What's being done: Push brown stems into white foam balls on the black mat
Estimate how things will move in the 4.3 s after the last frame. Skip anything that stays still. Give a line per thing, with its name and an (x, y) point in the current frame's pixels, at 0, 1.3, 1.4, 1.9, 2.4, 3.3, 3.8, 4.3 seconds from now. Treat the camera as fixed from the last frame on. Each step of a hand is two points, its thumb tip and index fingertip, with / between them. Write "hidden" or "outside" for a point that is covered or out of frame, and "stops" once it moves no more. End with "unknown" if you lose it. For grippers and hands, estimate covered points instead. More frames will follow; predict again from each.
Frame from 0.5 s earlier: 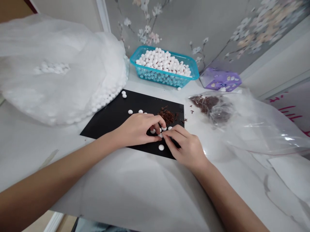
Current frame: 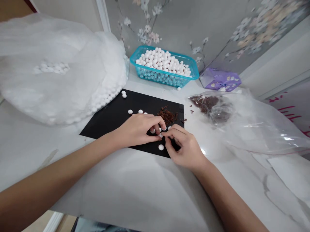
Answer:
white foam ball: (124, 96) (124, 96) (124, 96) (124, 96) (132, 94) (161, 133) (158, 138) (158, 138)
small brown stem: hidden hidden hidden (173, 122) (178, 121) (175, 121) (167, 129) (159, 135)
left hand: (160, 138)/(162, 130) (156, 123)/(158, 120) (145, 105)/(146, 102) (124, 99)/(125, 97) (133, 96)/(131, 95) (161, 134)/(162, 135) (158, 140)/(162, 136) (158, 140)/(156, 133)
right hand: (169, 141)/(162, 139) (173, 126)/(169, 120) (173, 125)/(169, 123) (177, 125)/(173, 125) (182, 124)/(180, 122) (177, 123)/(176, 124) (170, 128)/(170, 132) (163, 138)/(160, 137)

